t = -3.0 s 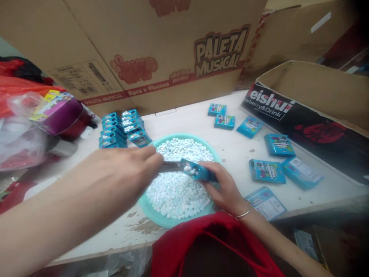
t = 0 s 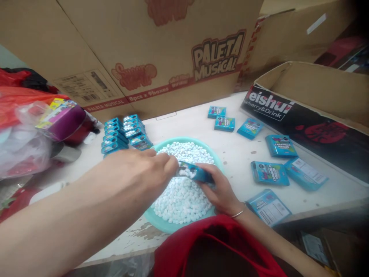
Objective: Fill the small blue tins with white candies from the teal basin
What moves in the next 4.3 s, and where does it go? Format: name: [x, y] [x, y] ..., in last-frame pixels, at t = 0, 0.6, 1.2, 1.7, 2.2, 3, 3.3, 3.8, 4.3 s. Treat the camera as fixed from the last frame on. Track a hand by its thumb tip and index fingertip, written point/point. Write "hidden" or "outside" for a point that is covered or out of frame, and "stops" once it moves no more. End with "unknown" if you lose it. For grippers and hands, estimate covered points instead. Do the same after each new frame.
metal scoop: [181, 171] [159, 135] [141, 138] [173, 192] [186, 175] [174, 174] [162, 165] [181, 177] [173, 170]
small blue tin: [195, 172] [163, 145] [141, 141] [140, 145] stops
small blue tin: [270, 173] [270, 173] [259, 161] [283, 177] [235, 187] [192, 175] [196, 171] [216, 162] [193, 170]
left hand: [170, 176]/[165, 182] [160, 160]/[160, 154] [143, 145]/[138, 142] [173, 194]/[173, 196] [179, 181]/[180, 176] [168, 179]/[159, 177] [151, 174]/[148, 173] [181, 180]/[182, 178] [162, 177]/[161, 175]
right hand: [200, 181]/[197, 167] [220, 165]/[226, 147] [252, 166]/[276, 153] [328, 178]/[262, 158] [243, 180]/[234, 174] [197, 182]/[191, 169] [200, 179]/[197, 167] [215, 170]/[219, 157] [197, 177]/[192, 166]

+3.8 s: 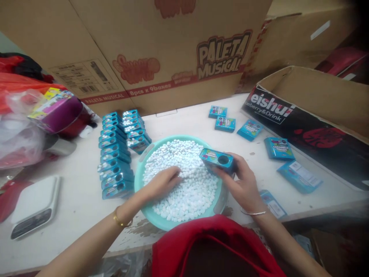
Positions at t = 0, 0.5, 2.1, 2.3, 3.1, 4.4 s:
metal scoop: [181, 175] [175, 167] hidden [178, 171] [172, 178] [172, 161]
small blue tin: [218, 161] [195, 168] [210, 162] [206, 171] [210, 162] [198, 169]
left hand: [181, 178]/[182, 177] [164, 174]/[163, 172] unknown
right hand: [217, 169]/[222, 156] [198, 176]/[194, 164] [205, 172]/[207, 158] [205, 178]/[200, 165] [209, 172]/[211, 158] [200, 177]/[198, 164]

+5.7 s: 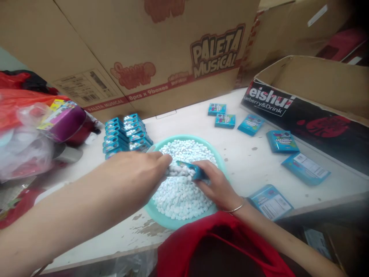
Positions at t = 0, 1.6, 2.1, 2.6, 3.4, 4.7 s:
metal scoop: [176, 169] hidden hidden [172, 186] [192, 179] [183, 173]
small blue tin: [190, 170] hidden hidden [141, 144] stops
small blue tin: [271, 204] [267, 197] [277, 177] [276, 181] [275, 192] [196, 174]
right hand: [196, 177]/[191, 166] [262, 205]/[279, 182] [280, 185]/[274, 164] unknown

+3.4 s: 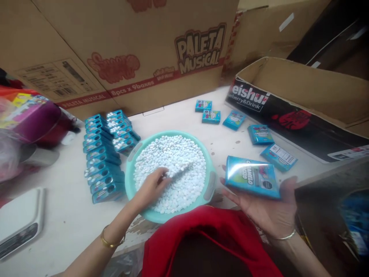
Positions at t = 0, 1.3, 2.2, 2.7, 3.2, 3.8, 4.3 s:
metal scoop: [180, 173] [169, 166] [160, 162] [168, 166] [173, 169] [162, 163] hidden
small blue tin: [253, 177] [182, 167] [192, 155] [180, 163] [198, 151] [186, 158] [184, 162]
left hand: [170, 178]/[170, 174] [143, 173]/[147, 174] [150, 171]/[151, 168] unknown
right hand: [285, 176]/[240, 161] [193, 175]/[186, 164] [201, 164]/[197, 153] [193, 171]/[185, 160] [203, 161]/[203, 150] [196, 166]/[189, 156] [193, 170]/[187, 159]

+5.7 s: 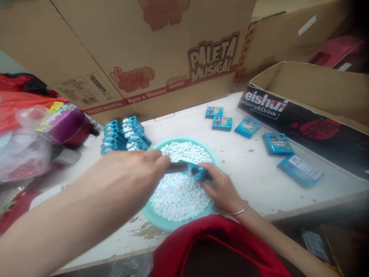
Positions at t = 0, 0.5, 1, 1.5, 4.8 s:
metal scoop: [177, 167] [182, 178] [172, 170] [172, 171] [187, 182]
small blue tin: [194, 170] [208, 161] [195, 167] [193, 173] hidden
small blue tin: [300, 171] [300, 171] [300, 171] [300, 171] [233, 185]
left hand: [149, 168]/[154, 171] [184, 180]/[184, 180] [159, 177]/[161, 175] [164, 183]/[161, 171] [178, 189]/[178, 185]
right hand: [202, 178]/[197, 167] [211, 171]/[211, 160] [204, 175]/[199, 165] [197, 181]/[193, 170] [242, 190]/[232, 175]

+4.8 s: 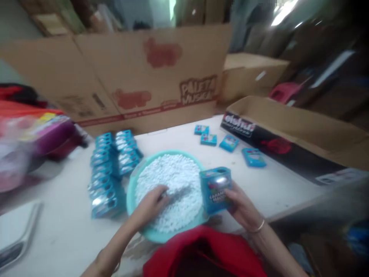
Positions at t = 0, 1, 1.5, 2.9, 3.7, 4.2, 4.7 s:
metal scoop: [178, 193] [169, 181] [165, 192] [158, 175] [164, 178] [163, 171] [173, 190]
small blue tin: [216, 189] [186, 184] [199, 173] [193, 178] [187, 179] [188, 179] [194, 173]
left hand: [169, 201]/[169, 197] [160, 184]/[153, 188] [162, 193]/[164, 195] [150, 178]/[152, 181] [153, 183]/[155, 181] [141, 177]/[147, 179] [174, 194]/[175, 193]
right hand: [223, 194]/[216, 183] [193, 195]/[188, 181] [207, 185]/[207, 174] [200, 189]/[197, 177] [195, 188]/[190, 177] [195, 190]/[190, 178] [202, 184]/[201, 174]

